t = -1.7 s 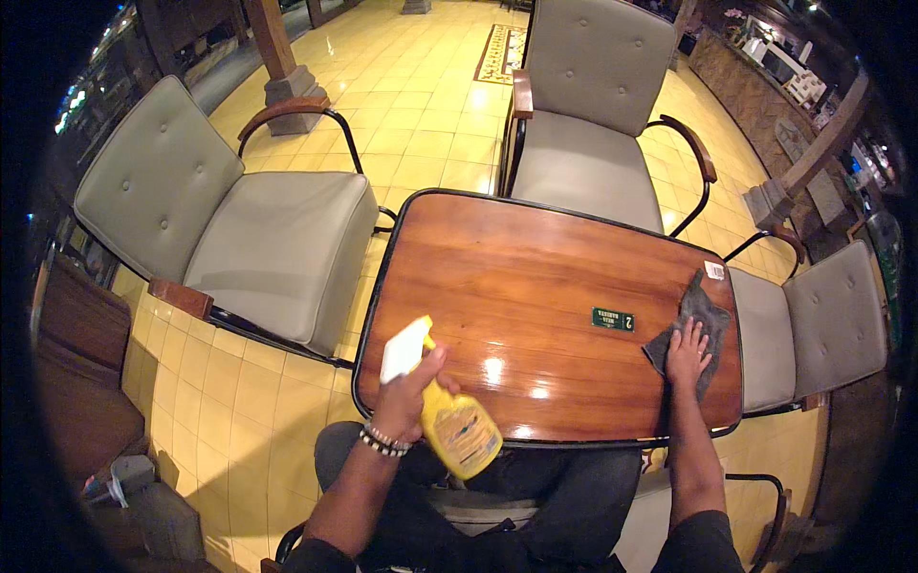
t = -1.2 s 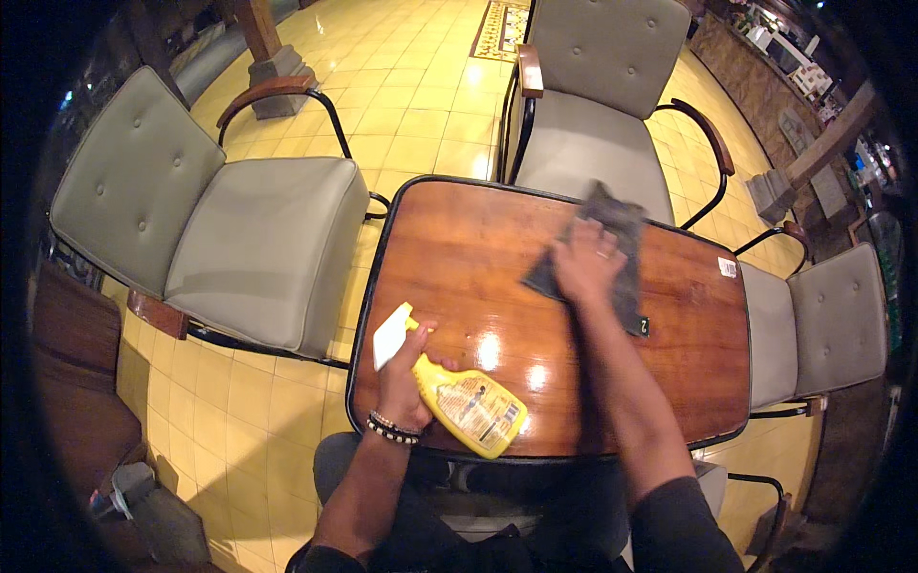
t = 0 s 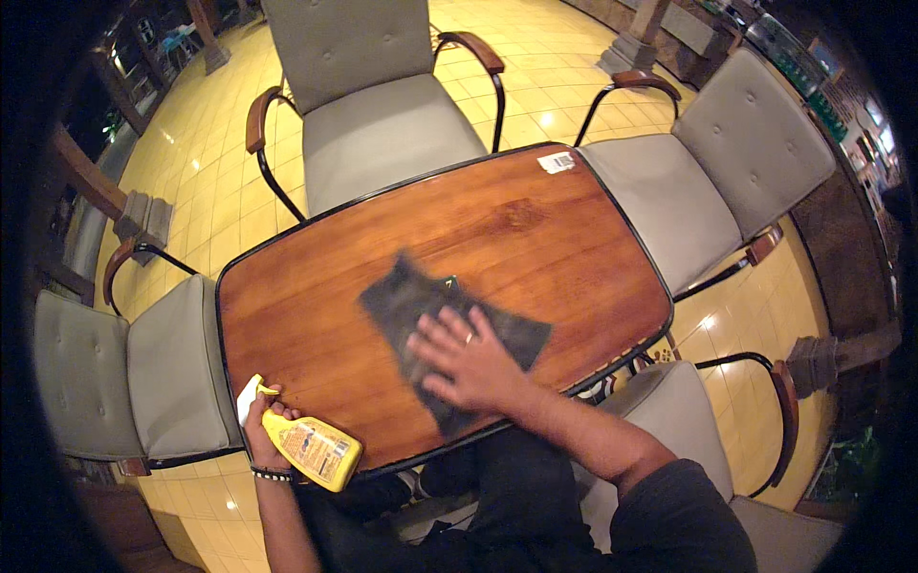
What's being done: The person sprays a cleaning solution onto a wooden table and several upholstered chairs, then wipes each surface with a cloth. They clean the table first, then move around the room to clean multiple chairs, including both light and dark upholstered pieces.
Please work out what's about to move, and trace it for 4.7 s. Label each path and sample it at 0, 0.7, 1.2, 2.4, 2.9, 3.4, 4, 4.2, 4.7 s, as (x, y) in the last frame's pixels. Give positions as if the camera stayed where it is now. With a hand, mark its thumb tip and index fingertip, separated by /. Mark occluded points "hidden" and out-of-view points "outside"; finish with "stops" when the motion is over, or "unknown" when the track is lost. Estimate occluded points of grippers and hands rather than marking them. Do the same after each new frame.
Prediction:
yellow spray bottle: (300, 438) (328, 536) (297, 526) (210, 495) (146, 472) (129, 466) hidden hidden hidden
dark gray cleaning cloth: (448, 337) (468, 372) (293, 426) (452, 471) (434, 430) (193, 453) (134, 422) (128, 426) hidden
left hand: (257, 390)/(273, 388) (302, 506)/(303, 490) (254, 492)/(256, 476) (194, 460)/(197, 453) (133, 430)/(135, 433) (122, 429)/(124, 432) unknown
right hand: (432, 381)/(419, 339) (433, 419)/(438, 370) (307, 450)/(284, 422) (450, 481)/(448, 476) (437, 375)/(444, 397) (179, 419)/(204, 428) (125, 392)/(139, 406) (117, 399)/(134, 410) unknown

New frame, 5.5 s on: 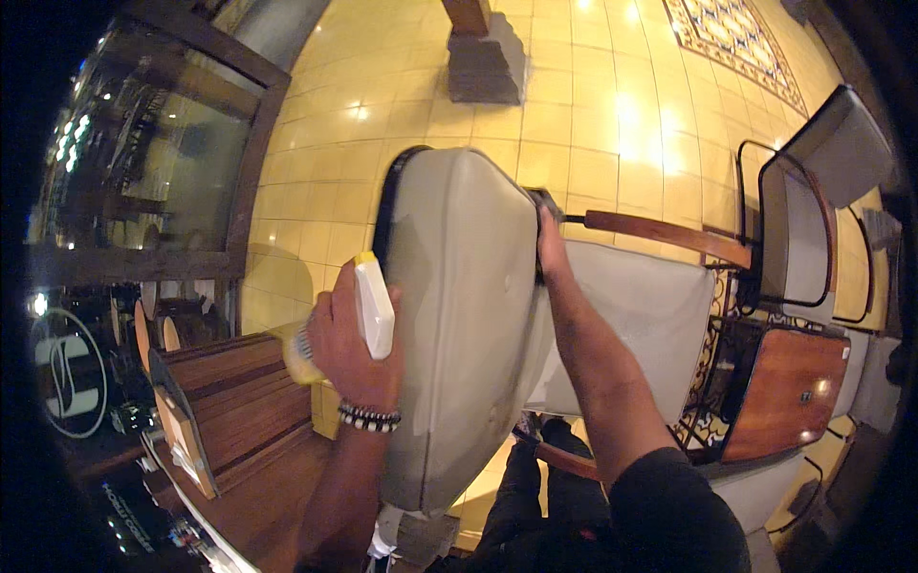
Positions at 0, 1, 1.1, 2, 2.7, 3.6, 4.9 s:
yellow spray bottle: (351, 322) (355, 296) (354, 293) (288, 312) (284, 324) (213, 306) (348, 431)
dark gray cleaning cloth: (545, 215) (449, 397) (499, 381) (675, 352) (694, 293) (628, 409) (572, 545)
left hand: (387, 294)/(348, 263) (371, 289)/(341, 247) (367, 287)/(338, 245) (315, 290)/(272, 266) (331, 327)/(287, 289) (244, 306)/(224, 281) (390, 410)/(380, 384)
right hand: (544, 207)/(529, 209) (446, 454)/(456, 415) (491, 402)/(493, 383) (652, 338)/(669, 338) (686, 287)/(699, 284) (630, 406)/(647, 408) (583, 560)/(579, 554)

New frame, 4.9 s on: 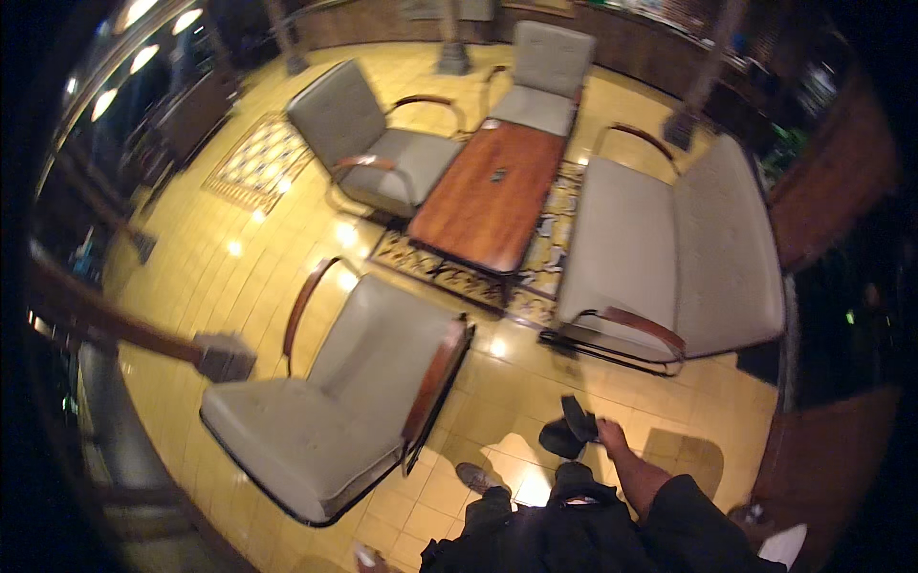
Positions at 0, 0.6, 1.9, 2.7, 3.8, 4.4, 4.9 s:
yellow spray bottle: (364, 557) (608, 345) (608, 233) (599, 187) (681, 154) (704, 145) (727, 189)
dark gray cleaning cloth: (572, 427) (682, 420) (650, 369) (667, 285) (644, 246) (634, 223) (646, 235)
left hand: (356, 521)/(337, 517) (621, 354)/(616, 337) (618, 247)/(616, 233) (614, 192)/(613, 182) (690, 162)/(692, 160) (716, 154)/(722, 155) (732, 196)/(740, 200)
right hand: (595, 416)/(595, 419) (695, 430)/(696, 421) (661, 384)/(664, 379) (672, 294)/(676, 295) (652, 253)/(655, 251) (634, 224)/(639, 232) (645, 236)/(645, 244)

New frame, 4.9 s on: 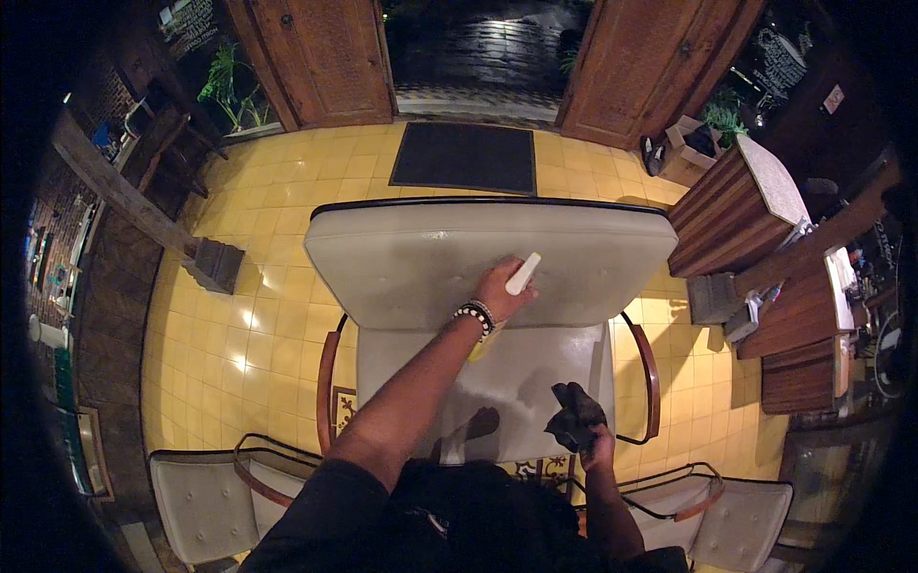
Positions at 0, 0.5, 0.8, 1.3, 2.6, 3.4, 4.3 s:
yellow spray bottle: (506, 298) (358, 314) (320, 340) (325, 337) (436, 264) (439, 260) (449, 262)
dark gray cleaning cloth: (575, 417) (527, 352) (353, 215) (395, 219) (621, 309) (591, 326) (513, 334)
left hand: (532, 295)/(528, 275) (368, 291)/(357, 282) (329, 326)/(321, 311) (338, 323)/(333, 310) (435, 213)/(439, 221) (434, 214)/(440, 218) (455, 220)/(467, 226)
right hand: (594, 425)/(587, 415) (532, 358)/(537, 335) (342, 257)/(342, 231) (406, 241)/(403, 214) (625, 300)/(618, 295) (598, 315)/(590, 305) (502, 315)/(499, 316)

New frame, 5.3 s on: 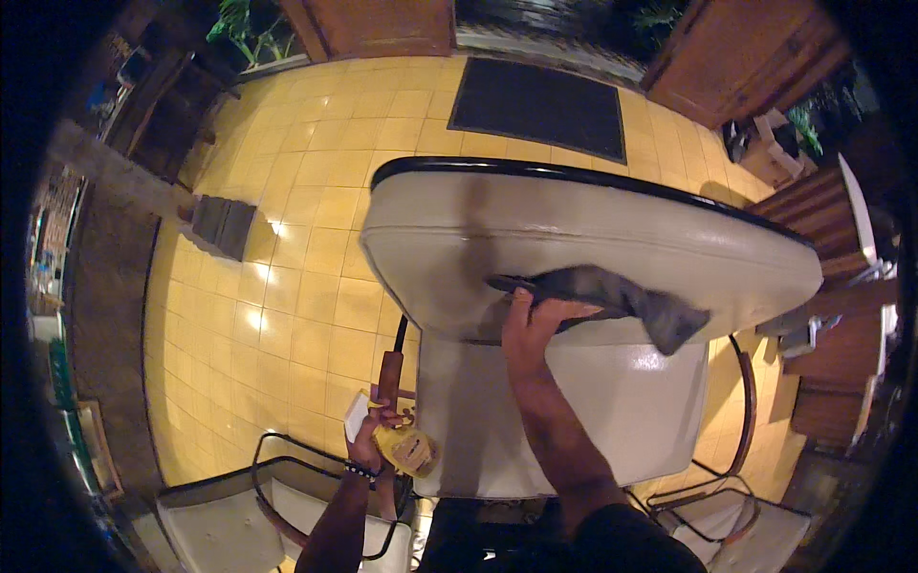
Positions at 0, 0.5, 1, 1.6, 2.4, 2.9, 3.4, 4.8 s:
yellow spray bottle: (393, 438) (406, 434) (408, 432) (391, 427) (379, 427) (394, 436) (362, 430) (548, 487)
dark gray cleaning cloth: (605, 299) (433, 324) (562, 357) (609, 368) (630, 426) (427, 397) (645, 438) (613, 474)
left hand: (374, 411)/(384, 401) (398, 424)/(390, 406) (402, 427)/(394, 408) (384, 420)/(372, 397) (357, 411)/(354, 399) (383, 424)/(373, 408) (337, 407)/(332, 398) (556, 483)/(548, 478)
right hand: (526, 294)/(540, 283) (461, 342)/(445, 327) (572, 366)/(582, 368) (601, 374)/(608, 377) (611, 436)/(628, 429) (429, 440)/(414, 422) (629, 443)/(644, 432) (585, 480)/(593, 468)

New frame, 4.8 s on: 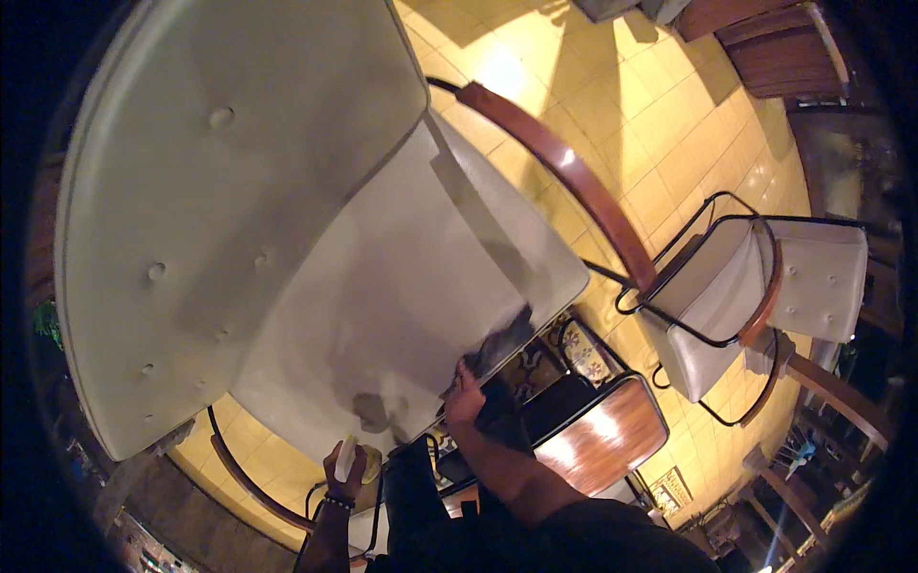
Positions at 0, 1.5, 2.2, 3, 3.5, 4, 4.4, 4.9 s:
yellow spray bottle: (357, 460) (560, 441) (737, 327) (770, 275) hidden hidden (73, 188) (61, 361)
dark gray cleaning cloth: (495, 348) (589, 249) (635, 239) (711, 224) hidden hidden hidden hidden
left hand: (362, 452)/(358, 447) (567, 432)/(543, 428) (738, 316)/(716, 329) (772, 283)/(724, 286) unknown
right hand: (458, 383)/(460, 363) (545, 185)/(552, 137) (526, 178)/(522, 159) (730, 208)/(687, 252) unknown

